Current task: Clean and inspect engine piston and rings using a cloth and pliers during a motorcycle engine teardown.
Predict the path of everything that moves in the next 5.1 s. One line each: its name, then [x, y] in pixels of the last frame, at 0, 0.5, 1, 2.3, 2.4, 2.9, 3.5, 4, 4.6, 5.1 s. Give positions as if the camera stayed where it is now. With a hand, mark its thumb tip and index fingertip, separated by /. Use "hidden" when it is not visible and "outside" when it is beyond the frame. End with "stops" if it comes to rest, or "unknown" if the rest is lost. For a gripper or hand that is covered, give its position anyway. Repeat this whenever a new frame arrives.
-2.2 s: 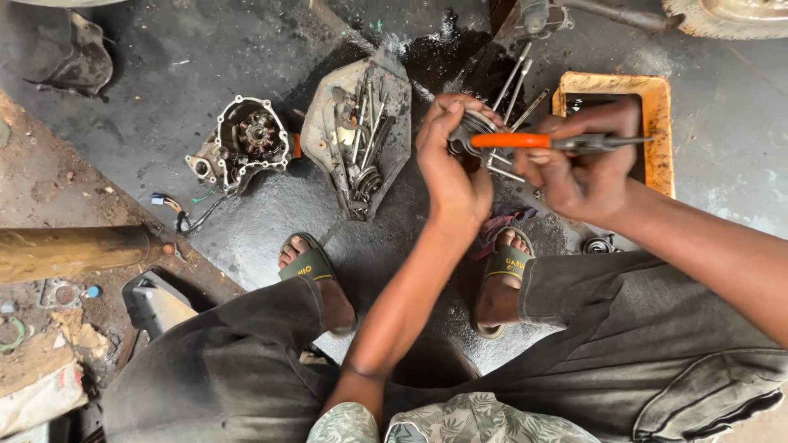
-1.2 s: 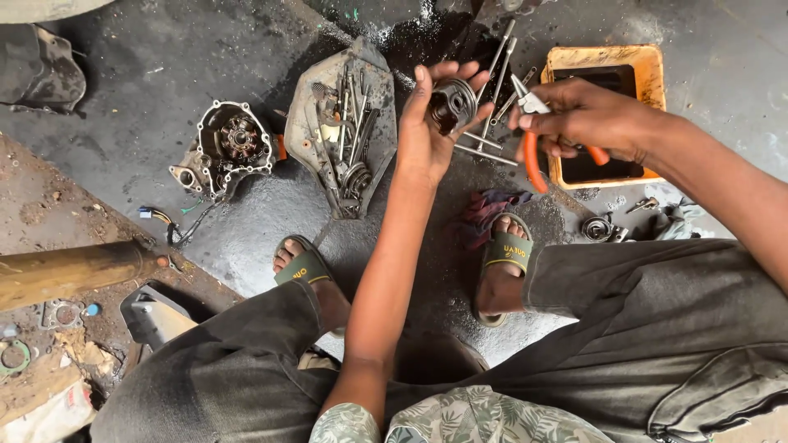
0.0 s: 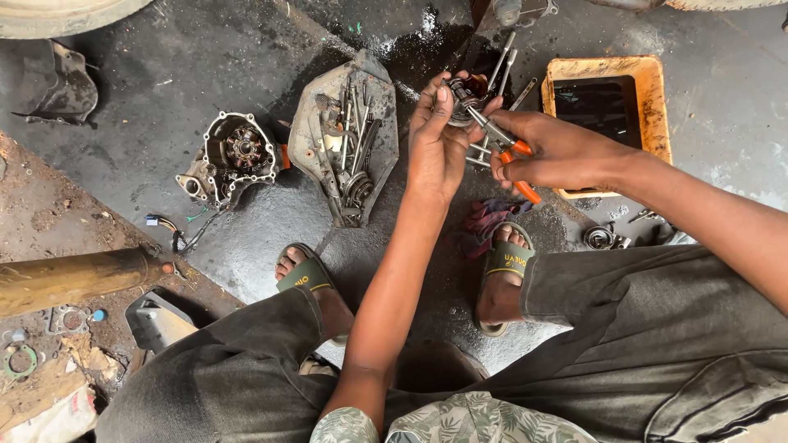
metal engine piston: [464, 100] [457, 99] [449, 99] [442, 101] [442, 101] [414, 102] [412, 112] [410, 135] [414, 137] [407, 133]
orange-handled pliers: [512, 146] [511, 141] [511, 139] [507, 140] [506, 141] [535, 116] [511, 157] [490, 172] [496, 174] [487, 167]
left hand: [442, 90]/[452, 76] [455, 93]/[447, 78] [459, 93]/[448, 78] [456, 94]/[438, 75] [456, 97]/[439, 77] [374, 87]/[402, 81] [364, 86]/[412, 71] [369, 85]/[401, 107] [364, 88]/[408, 113] [372, 82]/[400, 106]
right hand: [498, 175]/[480, 140] [505, 166]/[492, 107] [511, 161]/[498, 140] [503, 160]/[502, 145] [503, 160]/[509, 147] [531, 146]/[504, 129] [533, 204]/[463, 122] [504, 198]/[454, 140] [496, 198]/[458, 142] [486, 188]/[456, 138]

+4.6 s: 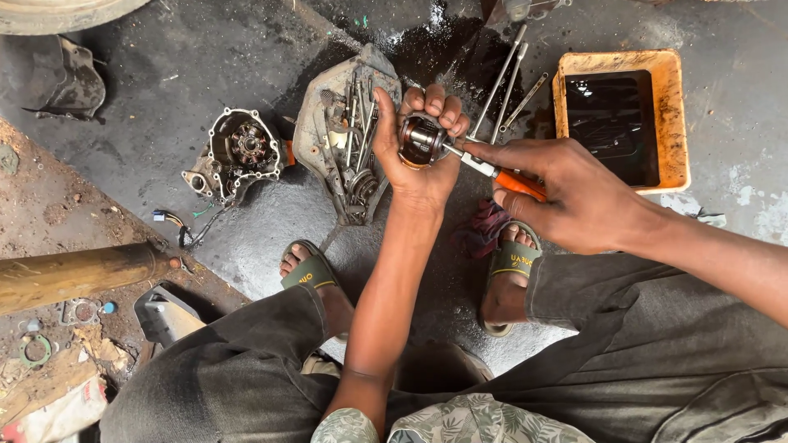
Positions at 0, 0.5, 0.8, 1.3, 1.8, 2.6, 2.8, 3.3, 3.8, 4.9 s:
metal engine piston: [420, 139] [413, 135] [427, 137] [418, 134] [417, 129] [415, 122] [408, 120] [400, 118] [404, 139] [441, 165]
orange-handled pliers: [502, 177] [494, 170] [494, 174] [492, 169] [494, 164] [495, 132] [493, 136] [497, 146] [511, 157] [570, 200]
left hand: [371, 89]/[415, 115] [379, 82]/[406, 107] [388, 79]/[425, 111] [371, 79]/[414, 106] [368, 83]/[411, 102] [364, 85]/[402, 94] [357, 83]/[394, 90] [350, 81]/[385, 89] [364, 86]/[395, 110] [389, 93]/[440, 133]
right hand: [503, 202]/[464, 144] [493, 191]/[463, 141] [498, 181]/[463, 143] [503, 168]/[496, 162] [506, 160]/[496, 143] [523, 145]/[505, 137] [521, 154]/[485, 136] [481, 161]/[484, 136] [482, 165]/[462, 139] [495, 166]/[517, 210]

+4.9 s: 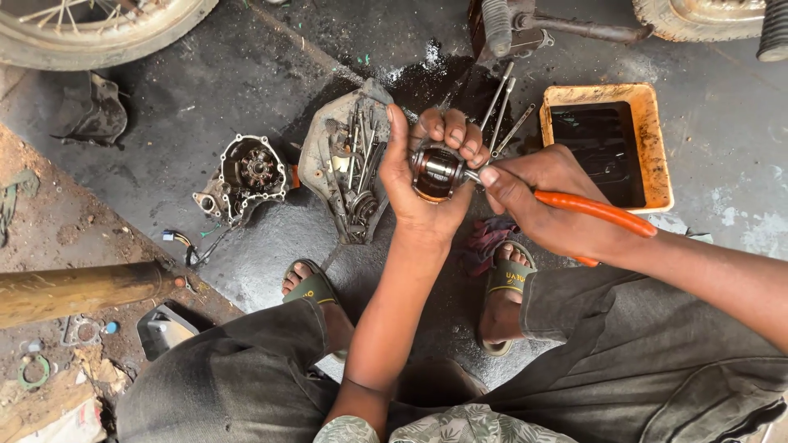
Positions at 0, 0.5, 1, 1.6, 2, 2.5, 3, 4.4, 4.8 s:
metal engine piston: [436, 172] [453, 195] [435, 172] [446, 186] [452, 185] [453, 184] [456, 180] [460, 131] [484, 136]
orange-handled pliers: [554, 203] [558, 223] [561, 204] [558, 216] [565, 213] [565, 211] [567, 210] [507, 232] [487, 220]
left hand: [389, 109]/[435, 144] [405, 118]/[453, 173] [362, 118]/[432, 142] [377, 123]/[445, 155] [385, 124]/[452, 157] [386, 125]/[452, 156] [385, 125]/[454, 152] [431, 112]/[456, 93] [445, 113]/[478, 89]
right hand: [485, 173]/[506, 214] [485, 202]/[519, 228] [491, 182]/[524, 217] [487, 190]/[522, 216] [493, 187]/[526, 217] [491, 181]/[526, 222] [496, 179]/[532, 222] [520, 238]/[509, 223] [509, 221]/[491, 214]

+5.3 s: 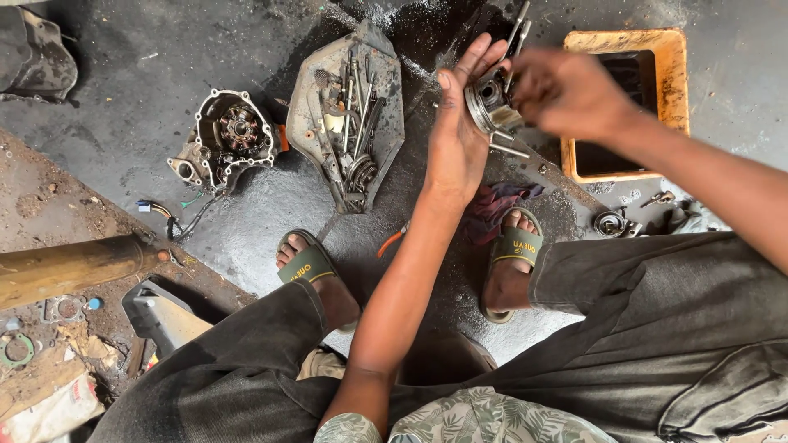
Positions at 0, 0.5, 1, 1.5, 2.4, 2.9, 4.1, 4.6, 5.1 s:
metal engine piston: [495, 103] [517, 90] [538, 78] [542, 81] [512, 71] [526, 41] outside outside outside
maroon and navy cloth: [495, 208] [495, 208] [495, 208] [489, 141] [591, 109] hidden [349, 185] [325, 221] [325, 221]
left hand: [439, 76]/[487, 44] [423, 94]/[464, 25] [502, 210]/[497, 177] [467, 113]/[478, 118] [452, 49]/[469, 51] [472, 7]/outside [374, 184]/[329, 175] [524, 12]/outside outside
right hand: [534, 110]/[513, 84] [530, 125]/[509, 54] [555, 111]/[531, 43] [551, 116]/[539, 50] [509, 95]/[497, 66] [524, 85]/[529, 13] [539, 11]/outside [514, 36]/outside [551, 13]/outside

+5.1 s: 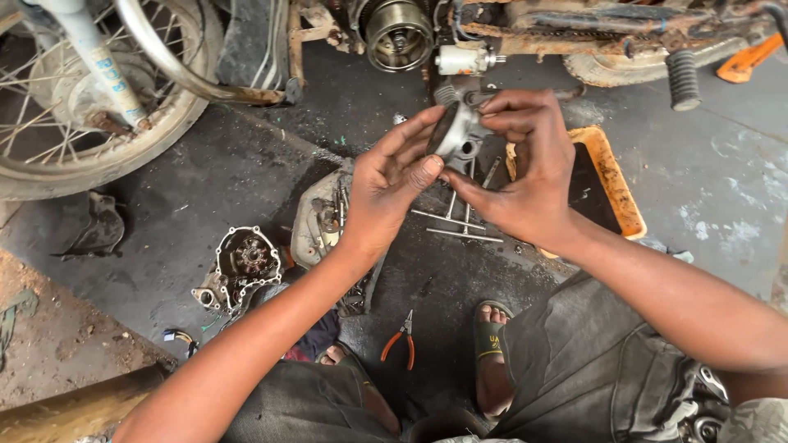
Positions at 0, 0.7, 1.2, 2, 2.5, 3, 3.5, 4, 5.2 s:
metal engine piston: [459, 135] [460, 134] [450, 147] [463, 170] [469, 150] [466, 154] [467, 147] [450, 159] [443, 168]
left hand: [443, 164]/[437, 108] [445, 175]/[436, 99] [438, 173]/[442, 112] [450, 201]/[446, 127] [455, 197]/[450, 110] [456, 196]/[454, 122] [444, 179]/[443, 112] [466, 195]/[445, 121] [468, 204]/[442, 129]
right hand: [446, 170]/[488, 121] [462, 176]/[484, 118] [471, 180]/[475, 119] [489, 179]/[486, 180] [460, 181]/[493, 143] [475, 180]/[480, 125] [466, 183]/[499, 134] [450, 192]/[480, 151] [467, 179]/[476, 156]

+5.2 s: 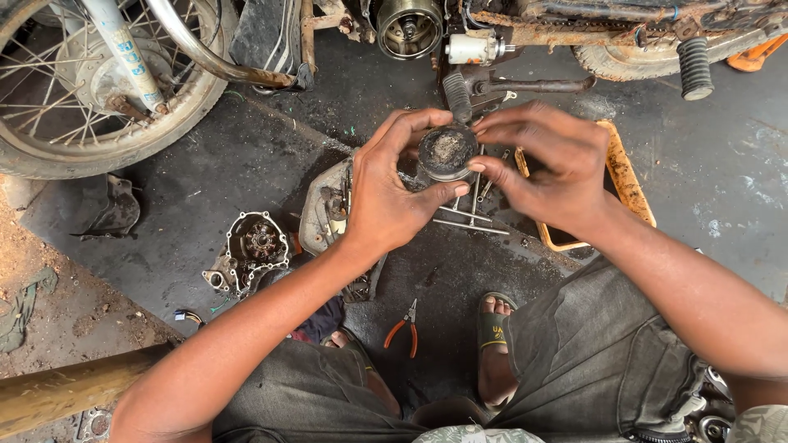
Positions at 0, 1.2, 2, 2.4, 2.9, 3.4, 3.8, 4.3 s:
metal engine piston: [448, 153] [459, 165] [456, 168] [452, 179] [449, 194] [451, 200] [457, 199] [454, 177]
left hand: [472, 190]/[447, 114] [427, 181]/[465, 133] [444, 193]/[452, 114] [422, 190]/[460, 141] [421, 188]/[451, 158] [439, 185]/[450, 165] [434, 185]/[447, 171] [433, 192]/[457, 137]
right hand: [471, 164]/[481, 141] [464, 161]/[472, 152] [479, 172]/[486, 164] [478, 184]/[484, 167] [470, 198]/[478, 184] [467, 202]/[467, 192] [467, 201]/[478, 180] [479, 177]/[481, 163]

